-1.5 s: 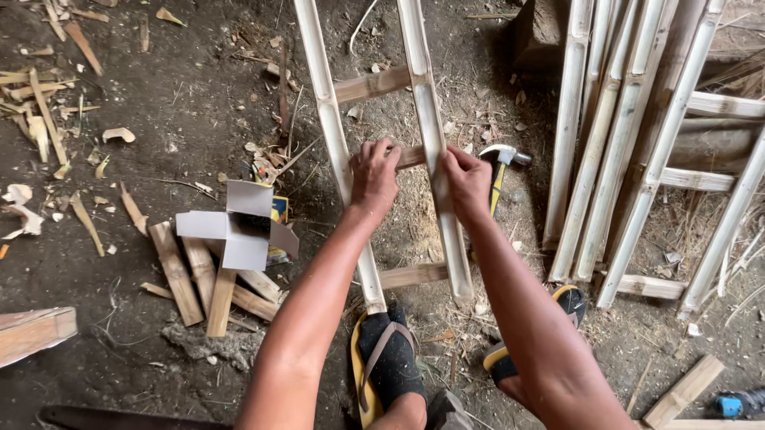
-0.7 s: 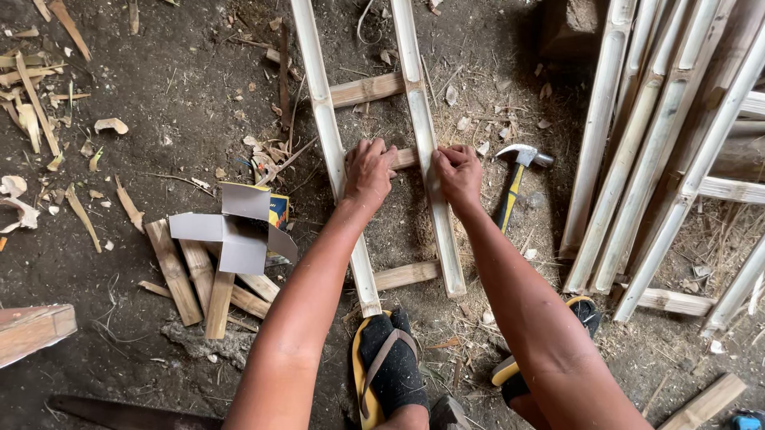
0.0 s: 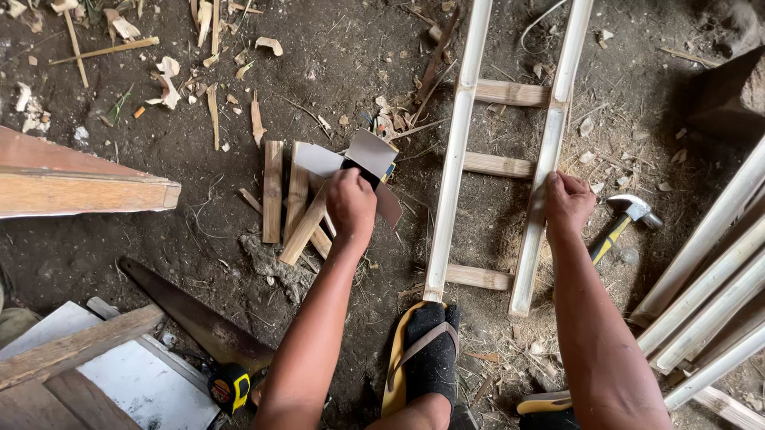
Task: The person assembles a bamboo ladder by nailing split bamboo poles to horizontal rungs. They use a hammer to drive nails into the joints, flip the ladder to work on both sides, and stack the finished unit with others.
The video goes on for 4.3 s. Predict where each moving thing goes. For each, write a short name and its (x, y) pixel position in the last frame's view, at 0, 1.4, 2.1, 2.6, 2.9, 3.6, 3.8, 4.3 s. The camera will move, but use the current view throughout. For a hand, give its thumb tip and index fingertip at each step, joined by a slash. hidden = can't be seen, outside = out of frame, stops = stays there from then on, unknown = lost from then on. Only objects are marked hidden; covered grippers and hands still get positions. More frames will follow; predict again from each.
small three-rung bamboo ladder: (497, 166) (478, 171) (474, 166) (479, 164) (476, 165) (485, 166) stops
claw hammer with yellow and black handle: (612, 236) (612, 236) (620, 224) (610, 209) (591, 200) (655, 207) (602, 197) (629, 201)
left hand: (358, 173)/(358, 170) (530, 155)/(536, 156) (528, 164)/(524, 175) (532, 167)/(532, 172) (525, 159)/(528, 173) (535, 199)/(543, 138) stops
right hand: (549, 175)/(549, 173) (538, 177)/(536, 178) (578, 243)/(610, 237) (575, 244)/(561, 251) (558, 234)/(557, 245) (577, 244)/(565, 245) (557, 235)/(547, 240) (566, 240)/(559, 248)

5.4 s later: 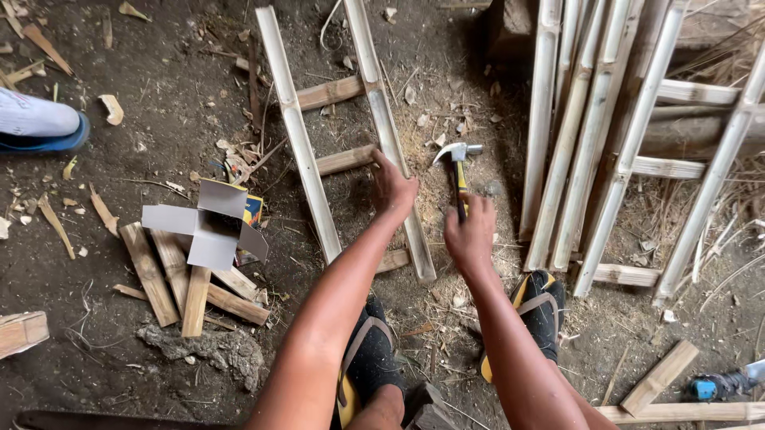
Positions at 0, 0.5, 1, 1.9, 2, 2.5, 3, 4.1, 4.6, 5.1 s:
small three-rung bamboo ladder: (347, 159) (381, 147) (402, 218) (410, 215) (411, 214) (410, 217) (407, 216) (400, 209) (401, 204) (399, 203)
claw hammer with yellow and black handle: (460, 185) (433, 200) stops
left hand: (413, 176)/(367, 142) (331, 196)/(356, 183) (305, 143)/(298, 110) (325, 125)/(321, 97) (325, 126)/(321, 97) (328, 139)/(310, 99) (314, 135)/(313, 104) (313, 137)/(308, 104) (312, 126)/(308, 95) (310, 125)/(301, 90)
right hand: (451, 208)/(462, 197) (444, 192)/(425, 205) (463, 245)/(455, 259) (467, 244)/(456, 261) (469, 244)/(457, 262) (470, 244)/(461, 258) (467, 240)/(459, 256) (458, 236)/(451, 252) stops

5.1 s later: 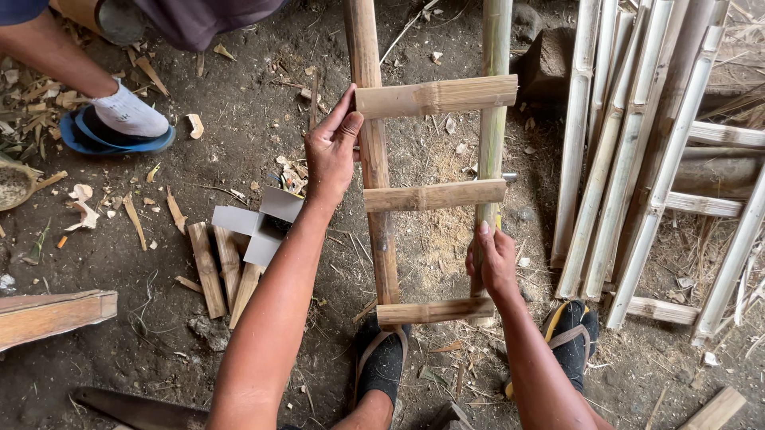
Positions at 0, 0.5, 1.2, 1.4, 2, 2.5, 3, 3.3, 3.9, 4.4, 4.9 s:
small three-rung bamboo ladder: (433, 195) (441, 197) (461, 170) (435, 172) (405, 196) (400, 188) (404, 192) (400, 193) (395, 197) (392, 193) (393, 191)
claw hammer with yellow and black handle: (501, 210) (501, 210) (501, 210) (501, 210) (501, 210) (501, 210) (501, 210) (501, 210) (501, 210) (491, 175) (478, 130)
left hand: (361, 117)/(353, 86) (395, 110)/(388, 97) (474, 162)/(465, 112) (386, 139)/(347, 122) (363, 180)/(349, 176) (251, 237)/(255, 237) (280, 218)/(275, 227) (419, 120)/(418, 115) (424, 111)/(427, 113) stops
right hand: (485, 226)/(474, 243) (498, 208)/(514, 200) (534, 98)/(556, 75) (508, 68)/(501, 64) (441, 127)/(437, 130) (434, 113)/(431, 118) (443, 117)/(439, 123) (439, 117)/(437, 123) (430, 116)/(427, 114) (480, 195)/(491, 188) (459, 179)/(454, 194)

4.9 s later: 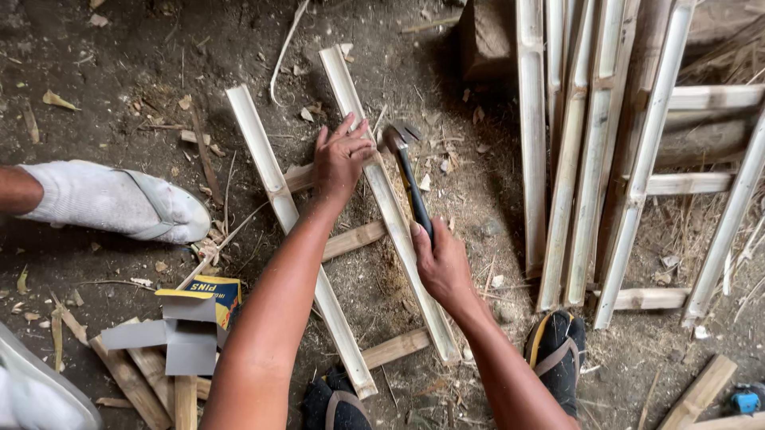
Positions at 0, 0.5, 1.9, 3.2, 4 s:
small three-rung bamboo ladder: (354, 239) (353, 241) (356, 237) (341, 186) (371, 172)
claw hammer with yellow and black handle: (414, 191) (420, 189) (421, 188) (386, 220) (317, 262)
left hand: (372, 148)/(373, 152) (384, 168)/(368, 141) (390, 172)/(361, 112) (331, 188)/(338, 178) (228, 259)/(226, 256)
right hand: (414, 229)/(412, 244) (428, 225)/(423, 242) (422, 212)/(422, 219) (390, 247)/(389, 266) (336, 295)/(343, 312)

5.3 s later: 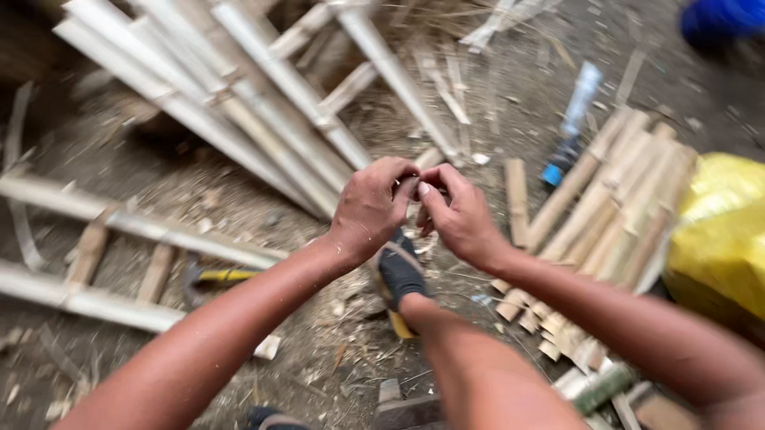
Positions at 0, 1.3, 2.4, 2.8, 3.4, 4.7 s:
claw hammer with yellow and black handle: (225, 276) (225, 276) hidden hidden hidden (213, 213)
left hand: (413, 181)/(413, 176) (104, 215)/(112, 205) outside outside outside (138, 237)/(137, 232)
right hand: (423, 191)/(416, 189) (123, 232)/(128, 213) outside outside outside (192, 212)/(201, 211)

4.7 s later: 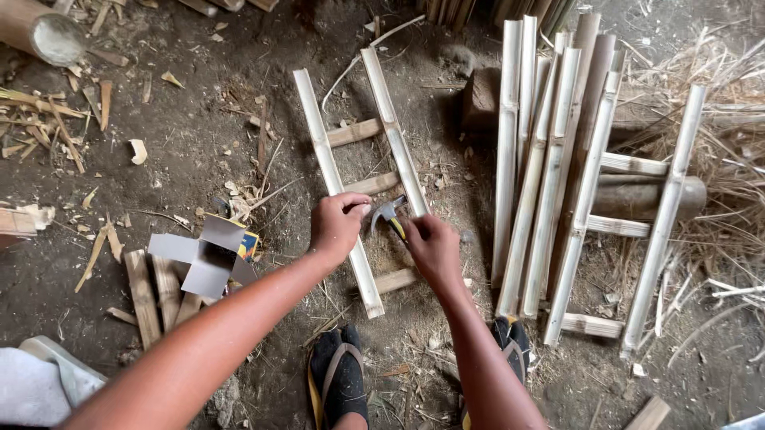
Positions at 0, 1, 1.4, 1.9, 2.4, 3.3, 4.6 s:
small three-rung bamboo ladder: (372, 185) (376, 157) (373, 158) (374, 161) (380, 167) (382, 155) (382, 155)
claw hammer with yellow and black handle: (398, 228) (414, 293) (401, 287) (415, 290) (429, 320) (365, 268) (460, 268)
left hand: (364, 207)/(366, 201) (374, 256)/(378, 260) (373, 259)/(374, 262) (386, 288)/(359, 233) (387, 294)/(362, 237) (283, 263)/(273, 248) (426, 228)/(430, 222)
right hand: (408, 230)/(409, 233) (422, 322)/(424, 334) (408, 316)/(417, 327) (417, 322)/(416, 325) (421, 336)/(415, 331) (369, 298)/(377, 312) (453, 297)/(446, 314)

